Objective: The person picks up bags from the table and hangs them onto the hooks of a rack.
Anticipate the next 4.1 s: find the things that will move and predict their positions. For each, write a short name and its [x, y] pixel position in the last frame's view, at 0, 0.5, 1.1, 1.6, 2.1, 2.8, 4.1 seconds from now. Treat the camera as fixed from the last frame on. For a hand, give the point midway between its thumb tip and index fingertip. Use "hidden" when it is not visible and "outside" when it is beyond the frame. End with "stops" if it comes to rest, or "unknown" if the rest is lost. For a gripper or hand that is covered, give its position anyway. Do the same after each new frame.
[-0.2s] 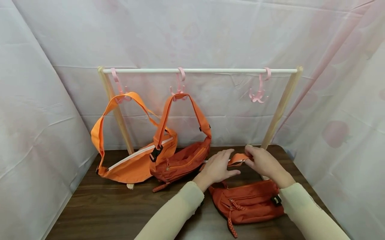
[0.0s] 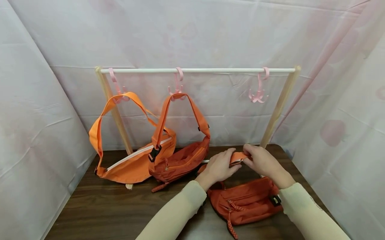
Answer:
rust-orange waist bag: [247, 201] [248, 200] [250, 201] [249, 194] [248, 176] [251, 160] [247, 151]
left hand: [238, 158] [236, 154] [238, 146] [238, 138] [235, 127] [235, 107] [231, 94]
right hand: [246, 159] [254, 154] [261, 145] [266, 135] [272, 124] [278, 103] [272, 94]

